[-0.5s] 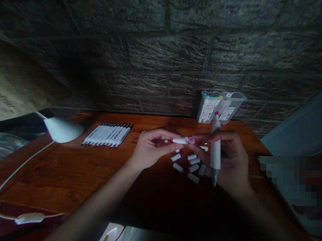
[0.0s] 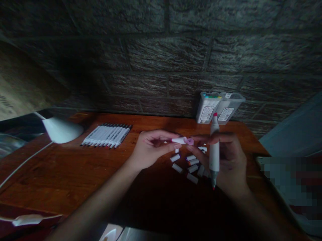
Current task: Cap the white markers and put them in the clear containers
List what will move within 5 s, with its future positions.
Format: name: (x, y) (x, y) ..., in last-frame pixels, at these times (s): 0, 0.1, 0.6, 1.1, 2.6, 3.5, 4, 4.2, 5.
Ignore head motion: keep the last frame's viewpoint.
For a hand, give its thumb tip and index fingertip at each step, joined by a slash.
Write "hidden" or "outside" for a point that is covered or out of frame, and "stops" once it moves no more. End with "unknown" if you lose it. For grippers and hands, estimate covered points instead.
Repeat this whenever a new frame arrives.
white dual-tip marker with red-pink tips: (214, 151) (216, 151) (215, 151) (215, 148) (217, 148) (217, 135) (199, 144) (197, 146) (199, 145)
white cap with bright pink end: (179, 141) (180, 139) (179, 141) (180, 140) (181, 138) (169, 136) (168, 148) stops
white cap with light purple end: (190, 141) (191, 141) (190, 142) (190, 140) (192, 138) (198, 133) (189, 146) (187, 147) (187, 149)
left hand: (180, 147)/(179, 138) (180, 147)/(179, 138) (181, 149)/(179, 140) (181, 148)/(178, 142) (179, 147)/(180, 137) (174, 141)/(175, 135) (170, 151)/(175, 149) (169, 150)/(175, 148) (170, 151)/(174, 145)
right hand: (192, 152)/(208, 144) (192, 152)/(208, 144) (192, 153)/(208, 144) (192, 152)/(207, 144) (193, 150)/(211, 141) (200, 137)/(215, 130) (189, 148)/(193, 141) (189, 150)/(191, 144) (186, 151)/(193, 141)

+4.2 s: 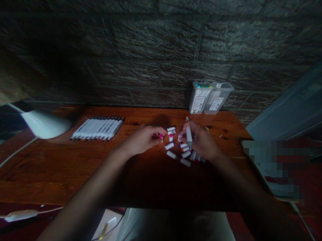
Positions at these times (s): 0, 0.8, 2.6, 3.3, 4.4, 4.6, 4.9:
white dual-tip marker with red-pink tips: (189, 134) (191, 133) (199, 129) (197, 132) (179, 137) (180, 135) (177, 139)
white dual-tip marker with magenta chisel tip: hidden hidden (109, 118) (155, 127) (167, 135) (168, 137) (166, 141)
left hand: (163, 140)/(168, 138) (164, 140)/(168, 134) (115, 118)/(107, 124) (154, 124)/(158, 125) (167, 138)/(169, 133) (168, 139)/(170, 135) (169, 140)/(170, 136)
right hand: (182, 139)/(184, 132) (179, 139)/(185, 130) (187, 128)/(191, 124) (187, 134)/(188, 122) (185, 134)/(173, 124) (184, 134)/(172, 125) (182, 137)/(170, 128)

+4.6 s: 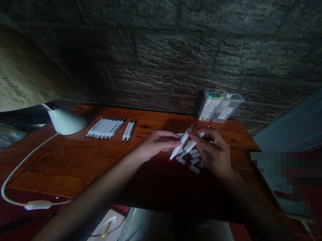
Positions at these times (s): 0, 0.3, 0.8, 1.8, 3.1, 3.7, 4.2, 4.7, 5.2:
white dual-tip marker with red-pink tips: (194, 142) (190, 145) (202, 142) (228, 137) (228, 150) (211, 155) (216, 155) (221, 161) (209, 164)
white dual-tip marker with magenta chisel tip: (181, 143) (179, 147) (194, 136) (222, 126) (223, 136) (209, 144) (217, 144) (220, 149) (212, 154)
white cap with bright pink end: (171, 144) (171, 144) (171, 144) (171, 143) (175, 137) (178, 140) (174, 139) (177, 141) (177, 142)
left hand: (182, 145)/(182, 141) (182, 146)/(183, 142) (177, 132)/(177, 139) (172, 147)/(173, 138) (176, 133)/(175, 135) (178, 136)/(176, 139) (175, 133)/(173, 136) (176, 136)/(175, 139) (178, 136)/(177, 141)
right hand: (197, 142)/(188, 132) (194, 144)/(185, 135) (203, 138)/(196, 130) (210, 127)/(210, 126) (204, 136)/(201, 137) (190, 145)/(187, 141) (195, 145)/(195, 145) (192, 146)/(192, 143) (191, 150)/(189, 146)

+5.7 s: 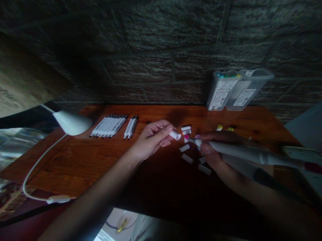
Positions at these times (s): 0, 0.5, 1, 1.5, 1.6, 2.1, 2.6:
white dual-tip marker with red-pink tips: (244, 167) (231, 162) (248, 160) (238, 139) (238, 135) (247, 123) (243, 126)
white dual-tip marker with magenta chisel tip: (247, 153) (233, 148) (243, 143) (224, 121) (223, 120) (231, 109) (228, 106)
white cap with bright pink end: (175, 135) (180, 141) (174, 137) (175, 133) (175, 132) (171, 138) (169, 137)
left hand: (175, 129)/(175, 133) (178, 132)/(178, 138) (174, 129)/(174, 133) (172, 127)/(173, 129) (172, 127)/(174, 128) (171, 141)/(177, 142) (170, 141)/(171, 141)
right hand: (199, 145)/(196, 142) (197, 148)/(193, 148) (205, 145)/(203, 146) (205, 140)/(204, 135) (206, 136)/(207, 130) (215, 124)/(223, 107) (214, 125)/(227, 110)

